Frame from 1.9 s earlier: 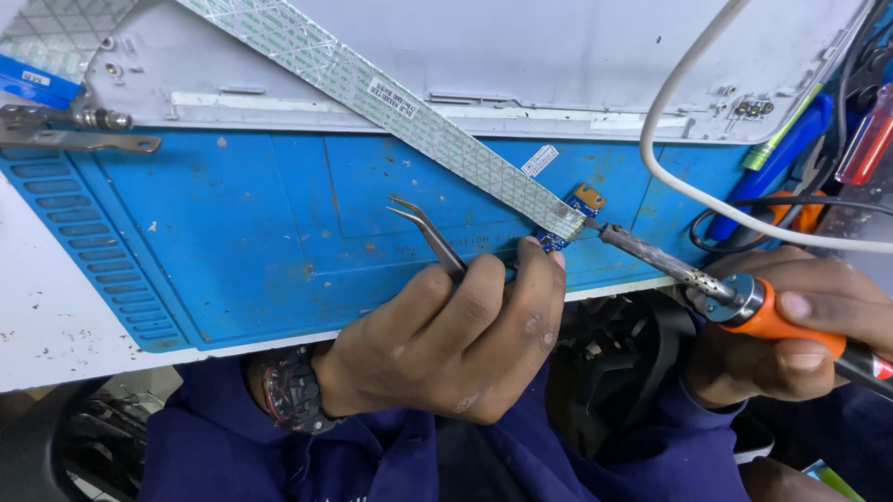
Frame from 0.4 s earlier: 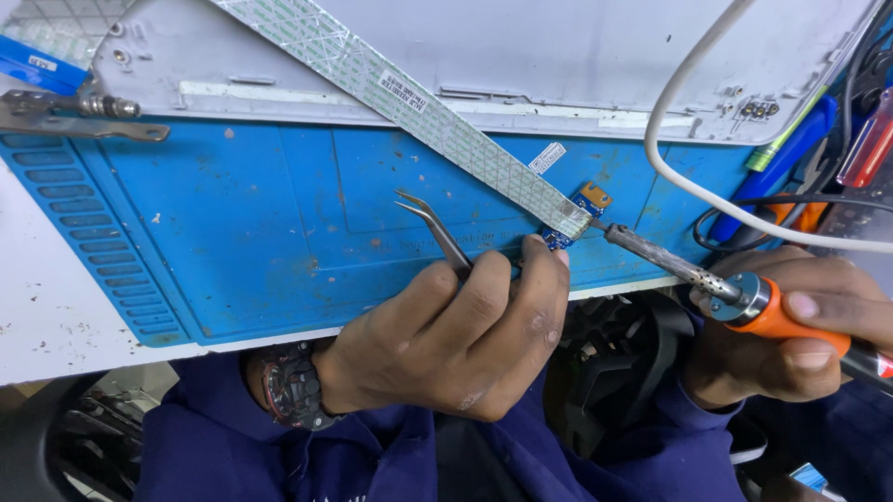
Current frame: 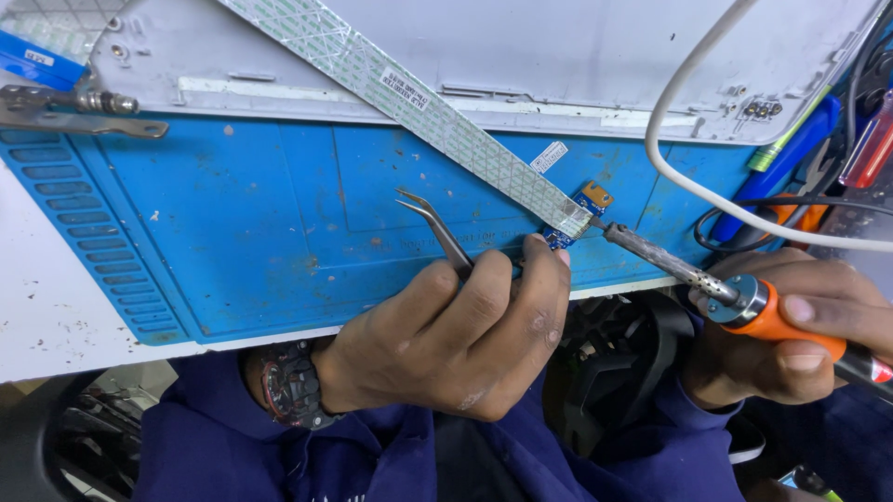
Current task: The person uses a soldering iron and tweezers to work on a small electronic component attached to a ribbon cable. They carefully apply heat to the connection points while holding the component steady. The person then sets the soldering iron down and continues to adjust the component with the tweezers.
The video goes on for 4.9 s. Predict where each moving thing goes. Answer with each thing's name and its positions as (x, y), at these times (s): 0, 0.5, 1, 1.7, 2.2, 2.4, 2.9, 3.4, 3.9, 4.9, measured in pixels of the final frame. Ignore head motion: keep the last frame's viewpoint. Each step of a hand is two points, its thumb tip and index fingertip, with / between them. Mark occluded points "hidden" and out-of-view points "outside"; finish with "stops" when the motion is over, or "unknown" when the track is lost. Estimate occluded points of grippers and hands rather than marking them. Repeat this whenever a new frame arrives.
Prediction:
right hand: (806, 351)/(755, 312) (801, 344)/(749, 313) (789, 338)/(747, 329) (806, 345)/(737, 327) (813, 351)/(738, 308) (795, 345)/(748, 341) (802, 345)/(750, 344) (792, 332)/(735, 331) (795, 340)/(757, 342) (789, 343)/(756, 339)

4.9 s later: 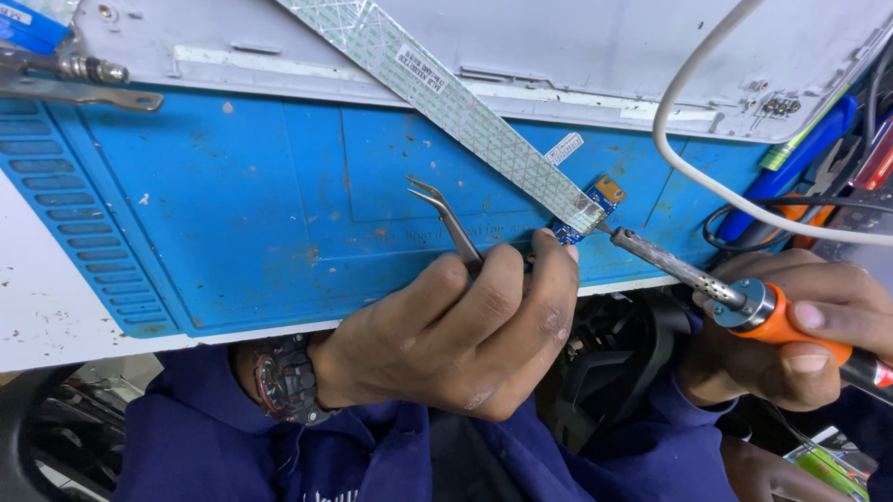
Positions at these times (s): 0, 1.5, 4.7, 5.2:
right hand: (791, 347)/(754, 341) (786, 352)/(733, 332) unknown

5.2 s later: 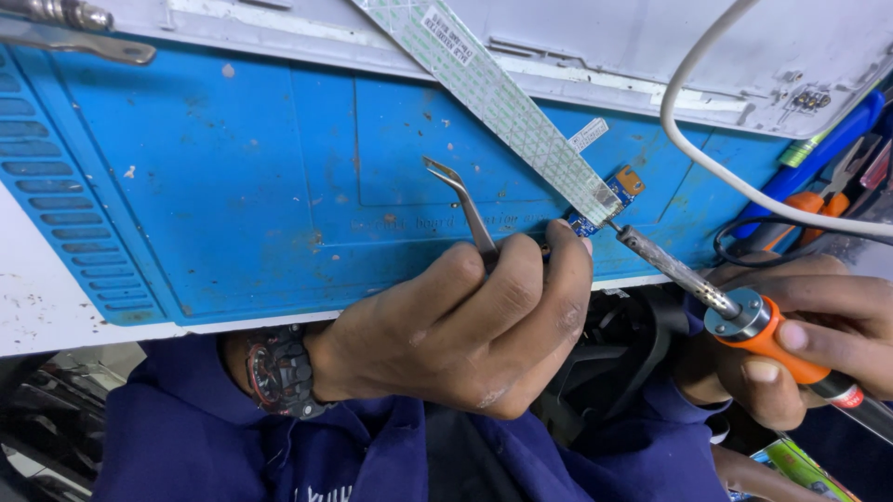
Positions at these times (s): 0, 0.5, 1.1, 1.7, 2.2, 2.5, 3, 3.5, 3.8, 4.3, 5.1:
orange-handled soldering iron: hidden (745, 318) (750, 324) (725, 315) (718, 308) (710, 303) (701, 308) (698, 310) (693, 311) stops
curved metal tweezers: (484, 244) (482, 249) (472, 253) (530, 395) (543, 420) (532, 399) (570, 390) (555, 374) (558, 369) (564, 358) (570, 351)
left hand: (574, 281)/(553, 261) (570, 284)/(552, 264) (562, 292)/(541, 265) (569, 382)/(574, 383) (568, 413)/(589, 420) (560, 371)/(557, 402) (592, 372)/(595, 392) (571, 350)/(564, 373) (559, 341)/(575, 374) (596, 341)/(607, 335) (606, 331)/(608, 331)

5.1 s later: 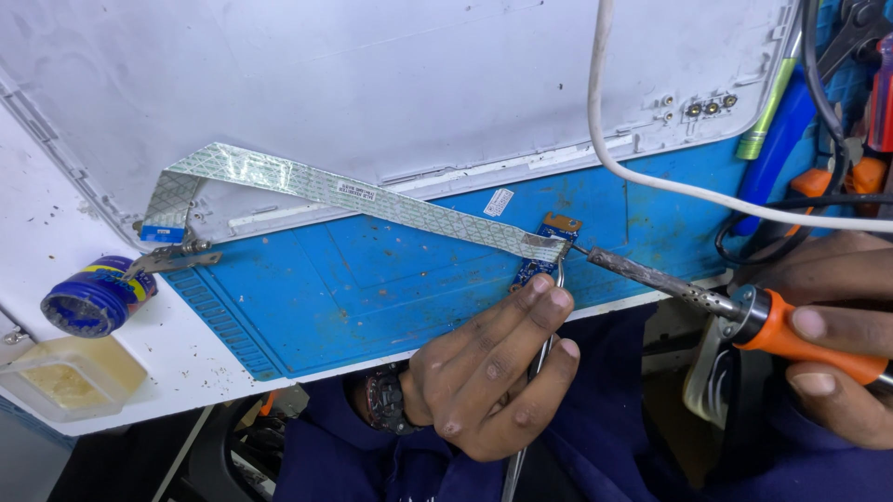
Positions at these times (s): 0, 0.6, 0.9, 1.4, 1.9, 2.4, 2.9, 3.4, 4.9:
right hand: (815, 383)/(805, 319) (817, 383)/(802, 320) (822, 384)/(804, 316) (815, 383)/(797, 324) (810, 387)/(793, 326) (798, 385)/(782, 325) (788, 383)/(776, 340) (803, 384)/(792, 331) (831, 383)/(805, 321)

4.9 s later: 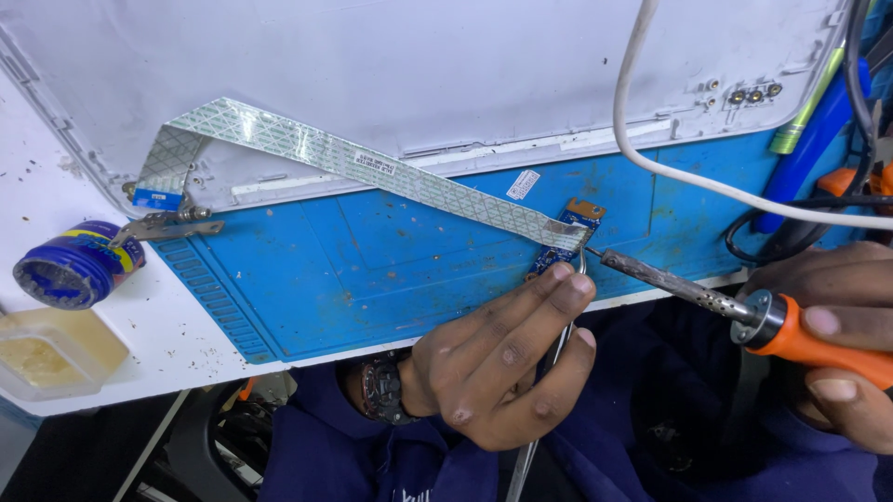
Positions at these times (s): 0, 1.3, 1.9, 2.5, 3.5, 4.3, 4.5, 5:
right hand: (842, 382)/(821, 319) (842, 384)/(816, 320) (828, 380)/(805, 321) (818, 376)/(800, 321) (812, 384)/(797, 326) stops

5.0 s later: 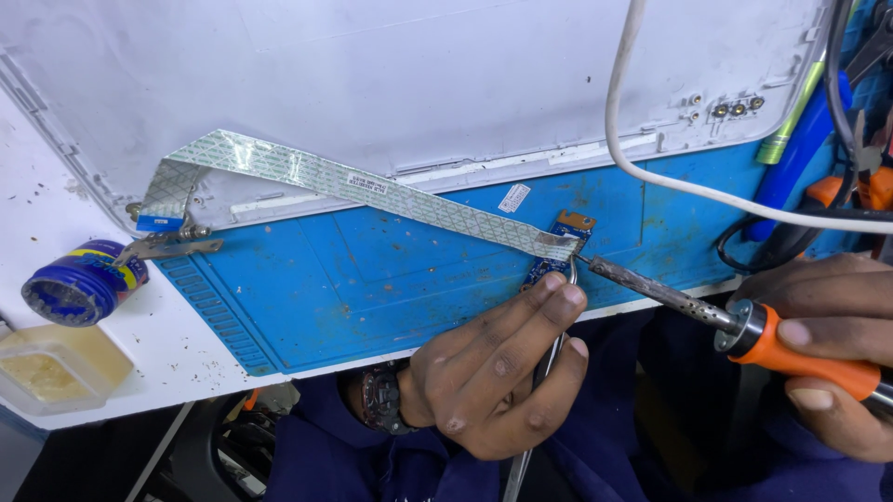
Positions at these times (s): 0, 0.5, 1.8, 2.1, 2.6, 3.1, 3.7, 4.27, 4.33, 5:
orange-handled soldering iron: (745, 329) (745, 330) (759, 332) (764, 331) (752, 331) (753, 334) (763, 336) (757, 333) (756, 332) (775, 338)
right hand: (806, 389)/(789, 331) (809, 389)/(788, 332) (842, 396)/(817, 334) (853, 396)/(825, 333) (825, 398)/(805, 335) (814, 399)/(803, 345) (842, 399)/(814, 339) (828, 399)/(811, 343) (829, 399)/(809, 343) (854, 399)/(827, 332)

